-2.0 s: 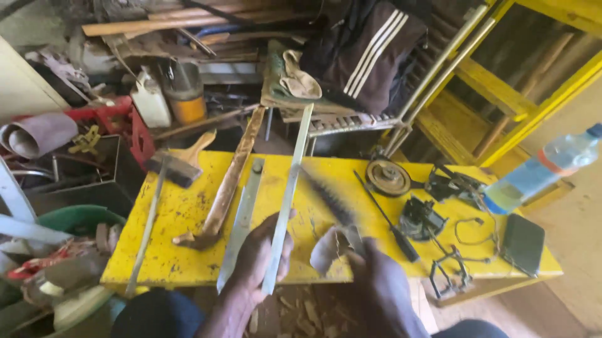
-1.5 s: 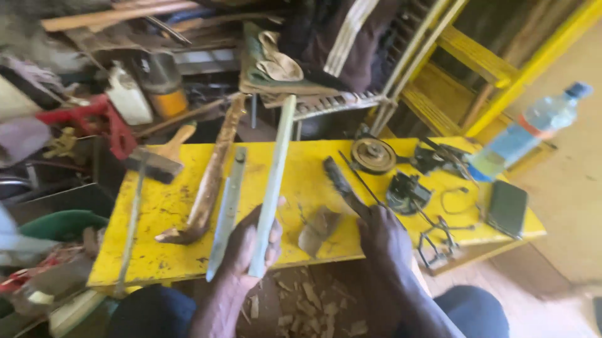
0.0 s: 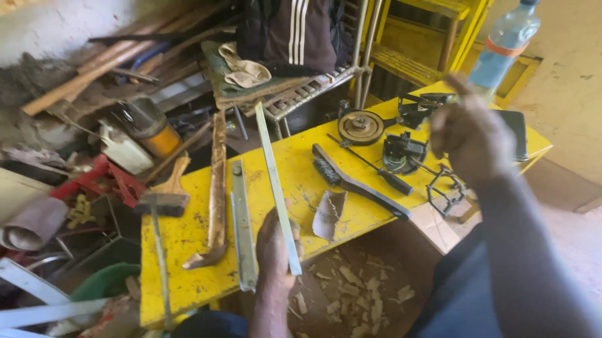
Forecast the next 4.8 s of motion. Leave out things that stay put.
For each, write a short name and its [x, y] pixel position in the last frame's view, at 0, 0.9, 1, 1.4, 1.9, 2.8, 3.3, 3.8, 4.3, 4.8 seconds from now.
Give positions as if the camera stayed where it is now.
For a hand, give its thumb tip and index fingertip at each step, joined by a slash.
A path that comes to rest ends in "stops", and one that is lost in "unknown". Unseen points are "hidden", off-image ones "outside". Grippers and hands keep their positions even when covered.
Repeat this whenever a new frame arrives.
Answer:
gray metal angle bar: [277, 188] [271, 195] [273, 194] [266, 191] [276, 194] [315, 234] [321, 233] [316, 235] [321, 238] [320, 238]
brown sandpaper piece: [329, 214] [329, 214] [329, 214] [329, 214] [324, 216] [324, 252] [320, 239] [334, 263] [292, 204] [285, 196]
left hand: [282, 211]/[291, 201] [276, 212]/[289, 209] [276, 212]/[289, 211] [275, 210]/[282, 224] [276, 213]/[287, 206] [324, 250]/[352, 254] [331, 256]/[350, 267] [328, 257]/[346, 268] [329, 255]/[349, 267] [336, 259]/[351, 265]
right hand: [468, 107]/[458, 76] [339, 196]/[354, 140] [339, 199]/[349, 146] [362, 182]/[348, 164] [321, 206]/[340, 200] [322, 241]/[336, 251] [314, 229]/[335, 247] [330, 256]/[349, 263] [289, 195]/[311, 210] [284, 189]/[299, 200]

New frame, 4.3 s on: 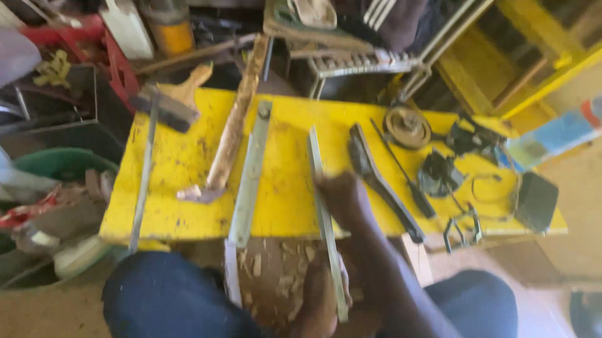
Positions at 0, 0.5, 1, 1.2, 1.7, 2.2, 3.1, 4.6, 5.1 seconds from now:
gray metal angle bar: [326, 223] [326, 223] [323, 222] [326, 221] [324, 212] [319, 205] [319, 223] [316, 214] [316, 211]
brown sandpaper piece: [321, 179] [317, 168] [313, 158] [313, 128] [311, 117] [309, 108] [317, 175] [308, 141] [307, 129]
left hand: [328, 243]/[344, 264] [334, 250]/[347, 263] [329, 251]/[342, 262] [326, 246]/[342, 261] [327, 250]/[341, 262] [327, 247]/[340, 259] [334, 263]/[332, 262] [327, 244]/[333, 254] [325, 241]/[331, 252]
right hand: [316, 167]/[331, 192] [314, 157]/[323, 176] [311, 148]/[320, 171] [309, 120]/[313, 144] [307, 115]/[313, 136] [312, 110]/[316, 127] [316, 163]/[324, 181] [309, 141]/[313, 155] [303, 118]/[312, 138]

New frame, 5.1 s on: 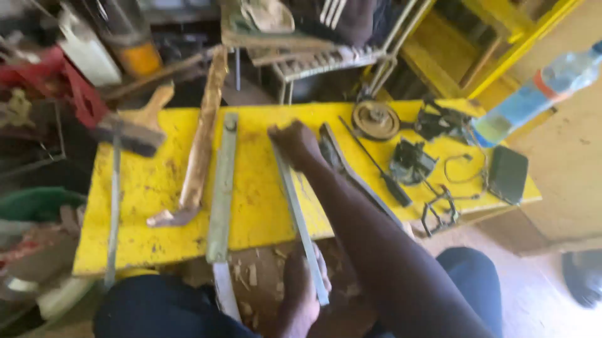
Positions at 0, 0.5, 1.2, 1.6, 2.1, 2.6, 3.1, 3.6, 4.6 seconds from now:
gray metal angle bar: [296, 213] [299, 209] [299, 209] [297, 208] [302, 206] [299, 208] [298, 204] [300, 199] [300, 207]
brown sandpaper piece: [274, 133] [290, 164] [307, 227] [285, 176] [288, 143] [331, 273] [313, 237] [350, 284] [339, 289]
left hand: [309, 241]/[315, 251] [309, 238]/[317, 249] [304, 237]/[317, 241] [305, 236]/[316, 244] [315, 242]/[322, 249] [313, 238]/[324, 252] [316, 243]/[327, 250] [317, 243]/[325, 257] [312, 242]/[321, 254]
right hand: [269, 123]/[283, 141] [286, 161]/[294, 177] [302, 216]/[322, 218] [287, 174]/[300, 181] [287, 143]/[293, 159] [328, 266]/[335, 270] [312, 235]/[327, 235] [341, 282]/[352, 293] [338, 281]/[339, 280]

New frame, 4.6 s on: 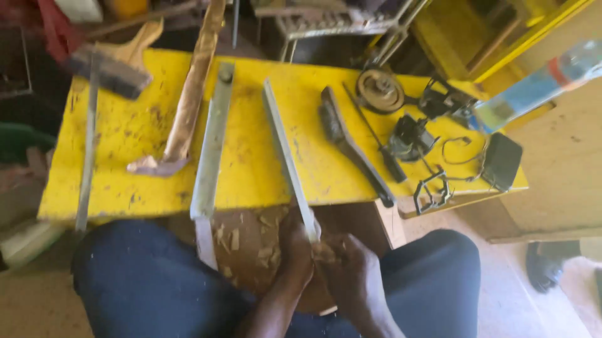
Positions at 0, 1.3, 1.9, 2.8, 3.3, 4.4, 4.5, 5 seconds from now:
gray metal angle bar: [292, 169] [293, 163] [295, 161] [293, 165] [295, 166] [303, 173] [301, 166] [296, 166]
brown sandpaper piece: [324, 253] [308, 195] [317, 221] [281, 112] [285, 122] [289, 123] [290, 126] [291, 140]
left hand: [300, 206]/[309, 219] [295, 197]/[317, 204] [297, 196]/[313, 205] [297, 196]/[311, 217] [295, 203]/[307, 211] [303, 204]/[309, 214] [307, 205]/[316, 213] [300, 199]/[310, 215]
right hand: [323, 245]/[325, 245] [307, 198]/[314, 197] [315, 221]/[319, 224] [284, 114]/[288, 129] [279, 116]/[295, 143] [282, 114]/[294, 126] [286, 117]/[302, 136] [299, 148]/[291, 136]

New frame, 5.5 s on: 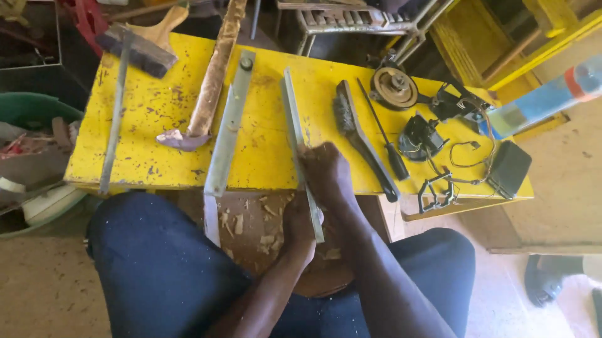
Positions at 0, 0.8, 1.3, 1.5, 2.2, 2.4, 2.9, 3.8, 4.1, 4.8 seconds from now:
gray metal angle bar: [300, 155] [302, 163] [302, 168] [297, 156] [299, 159] [295, 165] [299, 160] [300, 170] [299, 164] [297, 163]
brown sandpaper piece: [304, 153] [319, 228] [324, 238] [316, 215] [307, 161] [315, 212] [315, 206] [292, 107] [312, 206] [302, 168]
right hand: [303, 155]/[315, 164] [319, 226]/[331, 230] [320, 229]/[327, 236] [313, 208]/[322, 208] [306, 161]/[314, 177] [310, 209]/[311, 213] [317, 205]/[314, 202] [293, 102]/[300, 122] [307, 196]/[318, 207] [298, 153]/[311, 170]

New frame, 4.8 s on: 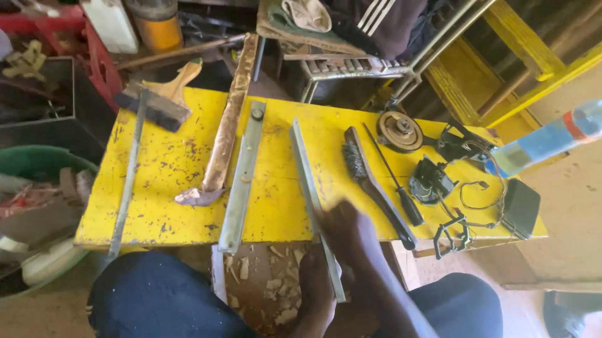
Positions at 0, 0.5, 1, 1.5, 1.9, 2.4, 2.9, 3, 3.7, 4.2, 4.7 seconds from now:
gray metal angle bar: [315, 210] [314, 210] [307, 208] [313, 203] [314, 204] [308, 201] [312, 205] [316, 206] [311, 212] [338, 218] [358, 228]
brown sandpaper piece: [322, 217] [303, 134] [324, 256] [342, 291] [327, 234] [325, 238] [333, 240] [340, 269] [349, 309] [389, 294] [372, 293]
left hand: [322, 245]/[336, 254] [324, 248]/[323, 260] [318, 249]/[326, 254] [315, 244]/[328, 257] [320, 246]/[335, 256] [315, 245]/[329, 249] [319, 248]/[332, 259] [320, 244]/[339, 258] [325, 249]/[329, 259] [325, 246]/[332, 257] [344, 257]/[345, 259]
right hand: [318, 202]/[331, 219] [304, 126]/[311, 147] [323, 238]/[331, 252] [336, 287]/[338, 271] [326, 239]/[328, 233] [328, 237]/[336, 244] [333, 240]/[342, 248] [335, 265]/[344, 272] [349, 299]/[350, 285] [385, 269]/[380, 272] [367, 269]/[361, 273]

